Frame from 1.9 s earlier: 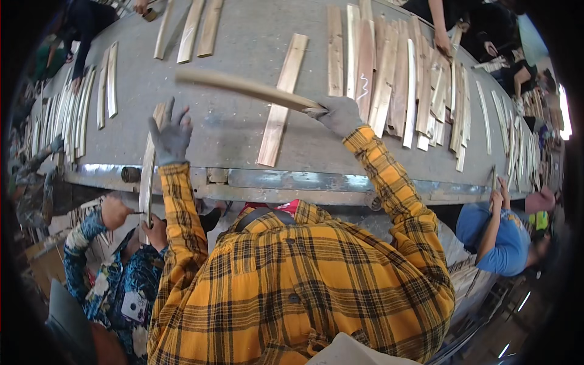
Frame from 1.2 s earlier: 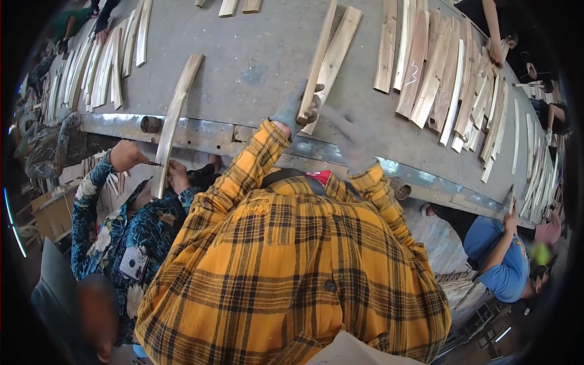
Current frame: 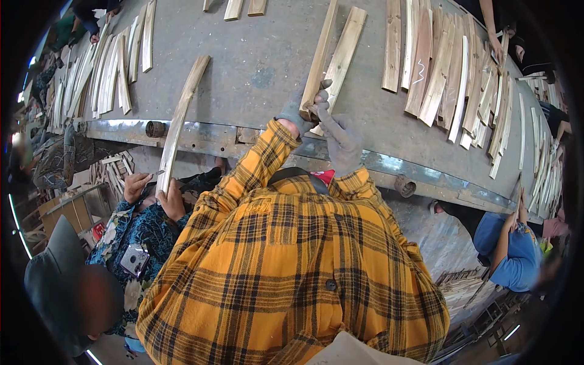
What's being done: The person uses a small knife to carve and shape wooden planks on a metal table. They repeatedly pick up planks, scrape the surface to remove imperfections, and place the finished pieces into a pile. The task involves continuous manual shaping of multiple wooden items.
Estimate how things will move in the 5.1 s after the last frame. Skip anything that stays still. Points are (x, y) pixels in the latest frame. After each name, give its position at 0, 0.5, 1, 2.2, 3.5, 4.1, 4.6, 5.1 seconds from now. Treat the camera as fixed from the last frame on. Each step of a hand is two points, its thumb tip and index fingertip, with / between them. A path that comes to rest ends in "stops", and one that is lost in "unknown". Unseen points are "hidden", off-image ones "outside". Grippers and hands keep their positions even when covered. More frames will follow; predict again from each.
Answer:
small knife: (313, 103) (314, 123) (357, 95) (356, 99) (384, 83) (411, 77) (317, 76) (317, 77)
light wooden plank: (319, 57) (326, 57) (332, 64) (364, 58) (391, 34) stops
wooden plank with dark knots: (341, 64) (341, 64) (341, 64) (372, 66) (323, 84) (333, 85) (323, 86) (329, 86)
left hand: (311, 76)/(329, 82) (314, 78)/(329, 87) (316, 86)/(322, 84) (318, 94)/(318, 89) (254, 130)/(263, 108) (280, 137)/(286, 119) (282, 137)/(289, 125) (285, 136)/(292, 126)
right hand: (328, 128)/(321, 113) (338, 138)/(323, 121) (354, 107)/(350, 108) (342, 103)/(351, 89) (370, 80)/(367, 81) (408, 83)/(405, 76) (330, 92)/(321, 77) (330, 96)/(319, 79)

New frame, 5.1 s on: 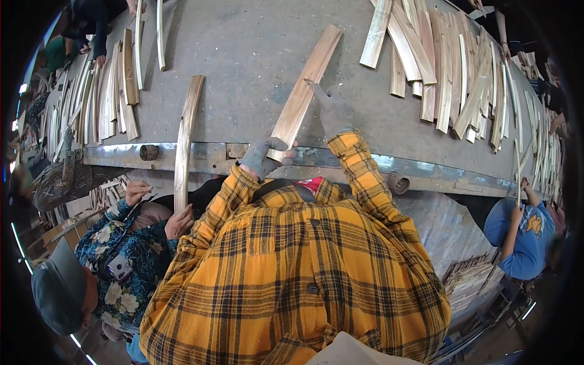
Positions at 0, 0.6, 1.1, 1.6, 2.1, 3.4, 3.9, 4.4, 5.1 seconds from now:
small knife: (311, 84) (419, 162) (400, 177) (403, 173) (371, 104) (371, 85) (369, 95) (362, 102) (486, 91)
wooden plank with dark knots: (306, 87) (326, 74) (355, 77) (359, 81) (370, 69) (375, 55) (377, 55) (371, 53) (371, 52)
left hand: (284, 144)/(291, 135) (290, 127)/(291, 124) (327, 124)/(316, 108) (334, 128)/(331, 109) (339, 118)/(338, 99) (329, 90)/(344, 96) (331, 87)/(346, 96) (328, 81)/(346, 92) (297, 101)/(302, 97)
right hand: (326, 102)/(314, 86) (421, 172)/(422, 163) (404, 185)/(405, 185) (406, 181)/(405, 179) (378, 120)/(378, 108) (381, 107)/(385, 94) (383, 113)/(382, 103) (378, 121)/(378, 108) (472, 80)/(462, 71)

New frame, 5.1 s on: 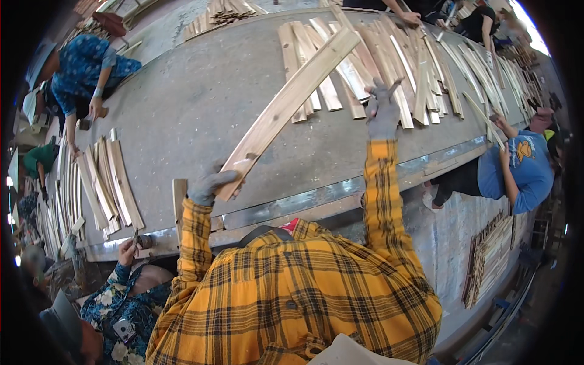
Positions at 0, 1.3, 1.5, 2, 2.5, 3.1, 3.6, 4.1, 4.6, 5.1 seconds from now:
small knife: (394, 87) (268, 162) (263, 163) (263, 163) (256, 166) (257, 163) (246, 167) (245, 172) stops
wooden plank with dark knots: (283, 108) (254, 134) (255, 135) (255, 134) (253, 138) (255, 139) (232, 147) (235, 144) (234, 136) (235, 136)
left hand: (237, 172)/(243, 167) (242, 167)/(263, 167) (241, 167)/(263, 166) (240, 165)/(261, 166) (235, 166)/(258, 166) (254, 179)/(260, 174) (246, 187)/(251, 178) (248, 188)/(253, 180) (248, 196)/(240, 174) (246, 197)/(237, 173)
right hand: (378, 85)/(368, 83) (285, 170)/(274, 158) (285, 171)/(270, 159) (286, 171)/(271, 162) (276, 172)/(262, 165) (274, 171)/(261, 160) (263, 173)/(249, 165) (268, 177)/(250, 169) (266, 175)/(250, 169) (272, 175)/(254, 169)

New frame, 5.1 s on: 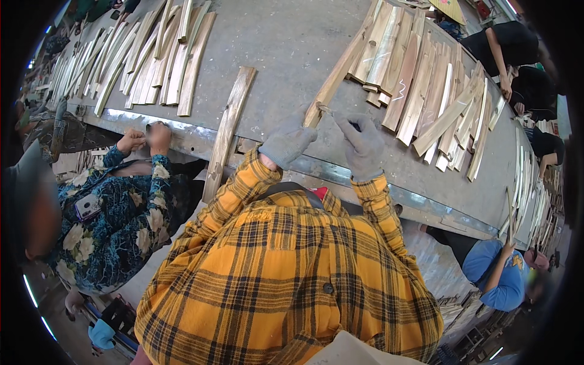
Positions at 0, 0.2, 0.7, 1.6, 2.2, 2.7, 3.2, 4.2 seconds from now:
small knife: (325, 109) (330, 103) (327, 100) (328, 107) (306, 111) (303, 114) (352, 122) (351, 96)
wooden plank with dark knots: (338, 73) (337, 69) (344, 57) (310, 76) (305, 81) (305, 78) (315, 82) (333, 96)
left hand: (311, 135)/(310, 107) (308, 133)/(307, 102) (309, 126)/(308, 91) (282, 124)/(282, 100) (288, 130)/(285, 123) (277, 120)/(281, 117) (278, 139)/(278, 122) (282, 148)/(284, 130)
right hand: (350, 131)/(340, 115) (354, 128)/(344, 111) (353, 125)/(342, 106) (334, 119)/(330, 108) (321, 127)/(313, 115) (323, 126)/(318, 116) (356, 131)/(354, 125) (363, 106)/(359, 93)

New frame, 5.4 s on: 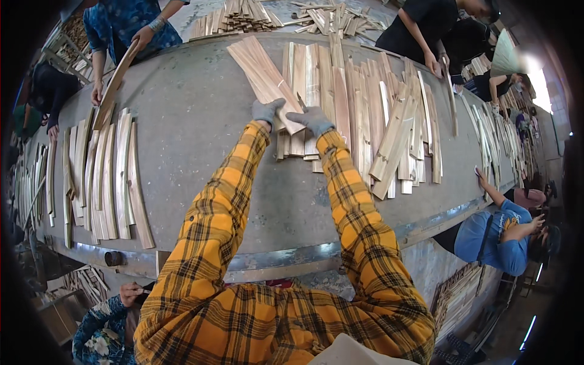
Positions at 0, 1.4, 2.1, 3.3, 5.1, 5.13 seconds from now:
small knife: (302, 103) (311, 161) (299, 194) (221, 217) (332, 263) (332, 264)
bunch of reddish wooden planks: (266, 82) (314, 106) stops
pale plank with chalk squiggle: hidden (123, 153) (234, 138) (230, 170) (269, 184) (268, 184)
whitish plank with knots: hidden (117, 159) (224, 116) (237, 155) stops
brown wooden plank: hidden (107, 203) (254, 198) stops
left hand: (285, 101)/(276, 100) (138, 182)/(116, 180) (230, 186)/(209, 174) (221, 230)/(208, 205) (249, 210)/(254, 212) (249, 211)/(254, 212)
right hand: (293, 118)/(303, 118) (312, 167)/(311, 157) (290, 199)/(294, 187) (243, 229)/(228, 218) (337, 269)/(339, 267) (337, 269)/(339, 266)

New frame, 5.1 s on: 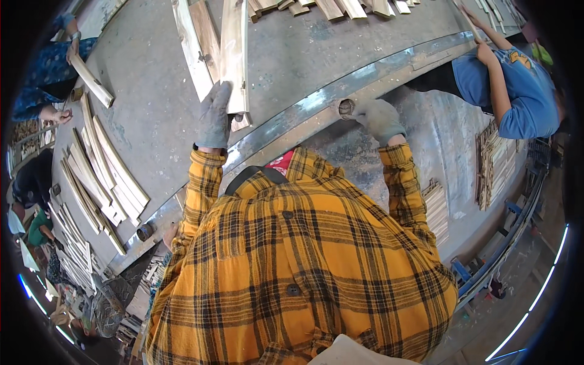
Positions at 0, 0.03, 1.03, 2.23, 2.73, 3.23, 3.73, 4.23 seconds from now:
small knife: (350, 111) (350, 112) (259, 78) (249, 85) (248, 76) (245, 80) (272, 80) (272, 54)
pale plank with chalk squiggle: (235, 50) (234, 50) (238, 33) (228, 38) (228, 35) (228, 37) (216, 62) (218, 88)
left hand: (227, 83)/(236, 84) (227, 83)/(236, 85) (223, 79)/(239, 80) (218, 81)/(227, 74) (214, 85)/(226, 85) (211, 85)/(226, 89) (215, 122)/(204, 118) (206, 149)/(214, 140)
right hand: (359, 115)/(360, 113) (359, 115)/(360, 112) (278, 93)/(271, 78) (281, 92)/(260, 82) (270, 87)/(260, 74) (262, 94)/(254, 83) (263, 82)/(263, 86) (261, 58)/(257, 60)

